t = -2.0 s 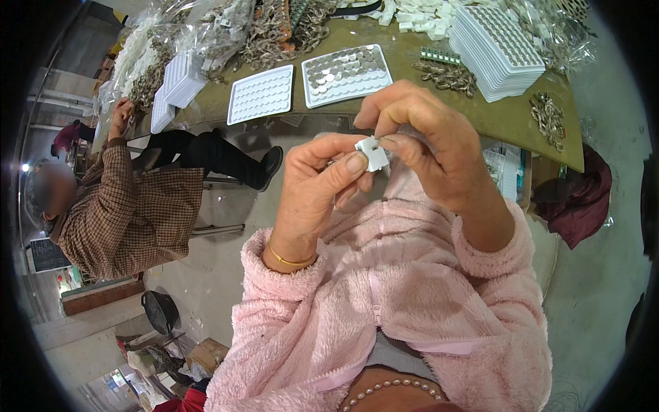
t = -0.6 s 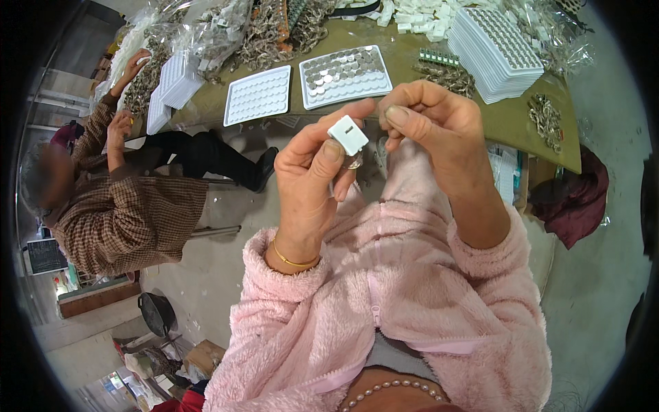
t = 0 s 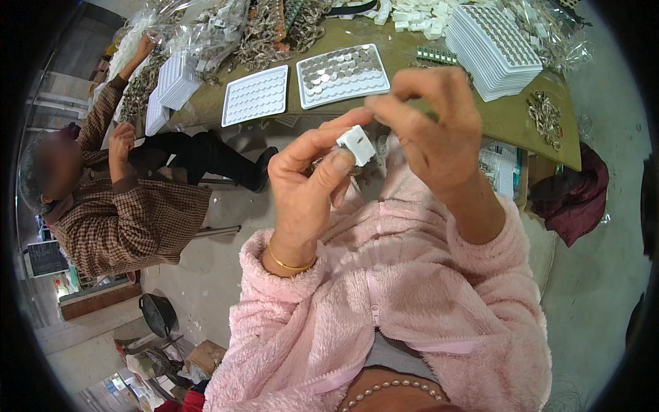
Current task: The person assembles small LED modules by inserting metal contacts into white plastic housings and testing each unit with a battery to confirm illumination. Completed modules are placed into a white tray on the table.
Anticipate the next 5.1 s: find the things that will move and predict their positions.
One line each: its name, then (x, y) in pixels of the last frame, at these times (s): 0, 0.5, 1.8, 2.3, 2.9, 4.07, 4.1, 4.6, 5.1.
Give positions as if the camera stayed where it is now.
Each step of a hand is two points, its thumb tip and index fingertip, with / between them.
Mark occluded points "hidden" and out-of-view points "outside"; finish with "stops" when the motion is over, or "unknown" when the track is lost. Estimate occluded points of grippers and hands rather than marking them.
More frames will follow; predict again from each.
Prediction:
white plastic battery housing with LED wire: (356, 145) (359, 132) (359, 135) (370, 139) (377, 177) (355, 148) (354, 147) (329, 138) (342, 143)
left hand: (344, 149)/(354, 129) (341, 132)/(358, 128) (351, 139)/(361, 121) (350, 136)/(370, 137) (362, 172)/(376, 176) (323, 138)/(360, 148) (322, 138)/(359, 148) (295, 134)/(331, 137) (313, 144)/(347, 127)
right hand: (381, 117)/(381, 106) (376, 123)/(373, 113) (386, 107)/(391, 101) (382, 130)/(385, 120) (392, 176)/(401, 173) (388, 133)/(379, 134) (388, 134)/(380, 132) (384, 118)/(372, 115) (390, 100)/(383, 101)

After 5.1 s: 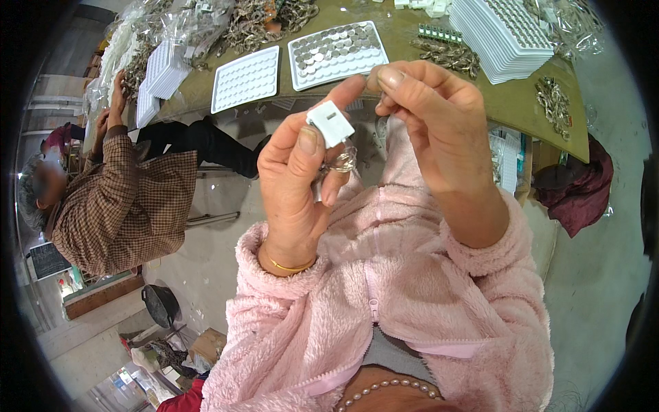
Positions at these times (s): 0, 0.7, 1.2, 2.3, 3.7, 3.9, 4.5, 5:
white plastic battery housing with LED wire: (331, 124) (332, 139) (343, 130) (325, 128) (334, 122) (332, 124) (342, 119) (351, 120)
left hand: (297, 126)/(337, 105) (311, 149)/(339, 122) (334, 135)/(343, 114) (299, 130)/(331, 114) (305, 117)/(340, 121) (305, 120)/(338, 124) (322, 113)/(347, 127) (333, 112)/(357, 126)
right hand: (386, 75)/(378, 76) (388, 78)/(384, 82) (378, 86)/(373, 86) (367, 83)/(374, 77) (349, 99)/(351, 97) (346, 109)/(344, 110) (356, 108)/(352, 106) (358, 110)/(360, 107)

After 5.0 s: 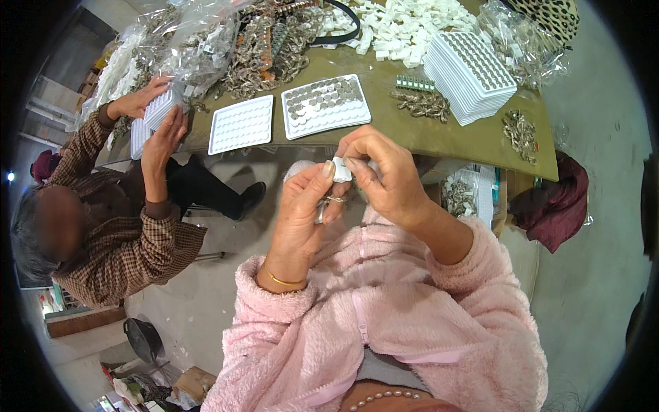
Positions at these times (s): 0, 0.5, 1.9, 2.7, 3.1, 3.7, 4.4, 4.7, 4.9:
white plastic battery housing with LED wire: (341, 170) (308, 153) hidden hidden hidden hidden hidden hidden hidden
green circuit board strip with LED wires: (419, 96) (399, 91) (407, 89) (390, 132) (384, 197) (368, 218) (354, 213) (404, 150) (416, 128)
white hinged plastic battery housing: hidden hidden hidden (361, 107) (352, 172) (339, 192) (339, 171) (318, 153) (322, 161)
handful of white plastic housings: hidden hidden (354, 38) (342, 83) stops
left hand: (326, 164)/(346, 175) (288, 145)/(328, 154) (359, 45)/(347, 43) (358, 116)/(362, 103) (351, 187)/(352, 173) (340, 205)/(342, 199) (343, 186)/(344, 184) (324, 165)/(328, 162) (324, 172)/(334, 168)
right hand: (347, 161)/(349, 159) (409, 88)/(403, 79) (409, 80)/(410, 61) (384, 112)/(378, 99) (376, 186)/(365, 173) (354, 217)/(353, 193) (353, 196)/(354, 187) (403, 142)/(410, 133) (416, 114)/(412, 109)

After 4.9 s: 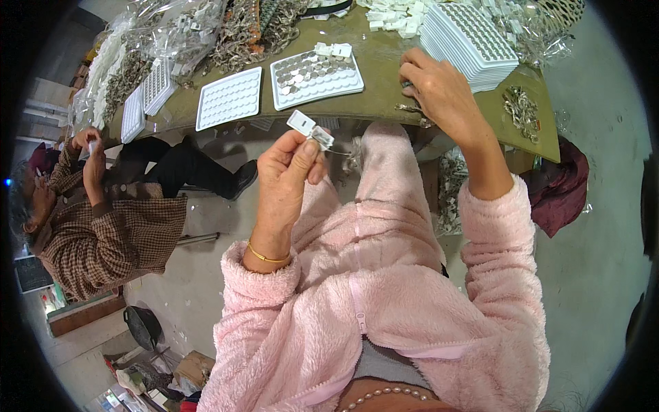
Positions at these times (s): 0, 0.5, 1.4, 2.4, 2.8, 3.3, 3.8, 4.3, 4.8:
green circuit board strip with LED wires: (412, 98) (427, 87) stops
white hinged plastic battery housing: (311, 130) (317, 141) (318, 130) (335, 137) (344, 136) (326, 127) (334, 127) (342, 129) (352, 110)
left hand: (313, 142)/(324, 138) (328, 149)/(323, 130) (321, 134)/(328, 128) (329, 144)/(339, 143) (350, 159)/(353, 139) (328, 145)/(338, 137) (334, 146)/(346, 138) (341, 148)/(351, 143) (346, 131)/(357, 128)
right hand: (412, 84)/(408, 79) (342, 150)/(344, 140) (349, 141)/(350, 137) (341, 162)/(342, 143) (348, 162)/(347, 151) (377, 126)/(380, 97) (395, 124)/(398, 102) (403, 118)/(407, 113) (375, 112)/(373, 113)

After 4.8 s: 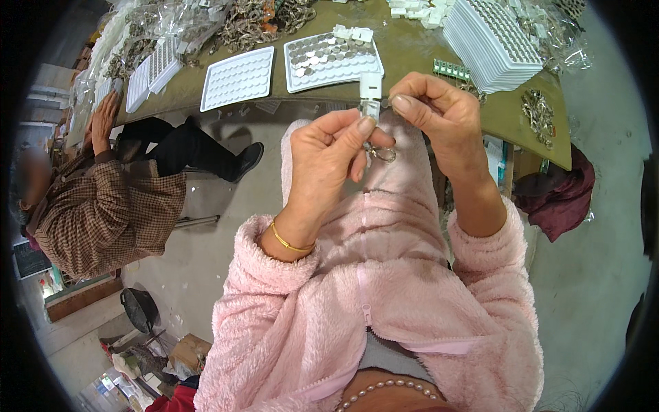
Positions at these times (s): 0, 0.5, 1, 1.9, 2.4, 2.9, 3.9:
white hinged plastic battery housing: (371, 96) (360, 98) (321, 92) (324, 101) (323, 104) (322, 100) (322, 95)
left hand: (363, 118)/(375, 115) (356, 117)/(370, 118) (322, 111)/(335, 108) (321, 117)/(334, 114) (320, 120)/(333, 117) (319, 116)/(333, 115) (329, 114)/(335, 106)
right hand: (397, 99)/(394, 101) (413, 83)/(417, 82) (390, 54)/(388, 53) (403, 70)/(411, 68) (374, 52)/(373, 49) (370, 52)/(358, 47) (339, 109)/(329, 102)

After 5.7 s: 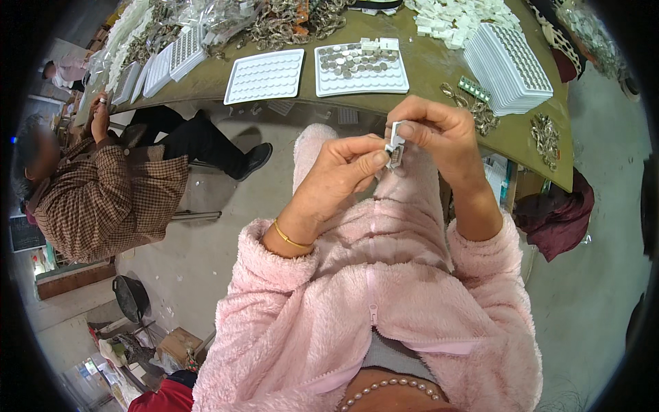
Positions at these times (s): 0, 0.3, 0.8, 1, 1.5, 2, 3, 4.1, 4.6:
white hinged plastic battery housing: (395, 143) (388, 139) (384, 146) (380, 140) (376, 136) (385, 142) (386, 136) (366, 122) hidden
left hand: (387, 154)/(398, 154) (374, 136)/(385, 144) (371, 143)/(389, 144) (367, 142)/(380, 142) (363, 135)/(374, 134) (378, 142)/(385, 135) (372, 137)/(388, 140) (342, 99)/(378, 98) (354, 64)/(358, 49)
right hand: (400, 127)/(395, 124) (397, 140)/(395, 127) (390, 152)/(390, 134) (397, 147)/(399, 130) (408, 127)/(415, 98) (425, 107)/(428, 105) (399, 136)/(401, 130) (427, 70)/(419, 60) (395, 49)/(391, 42)

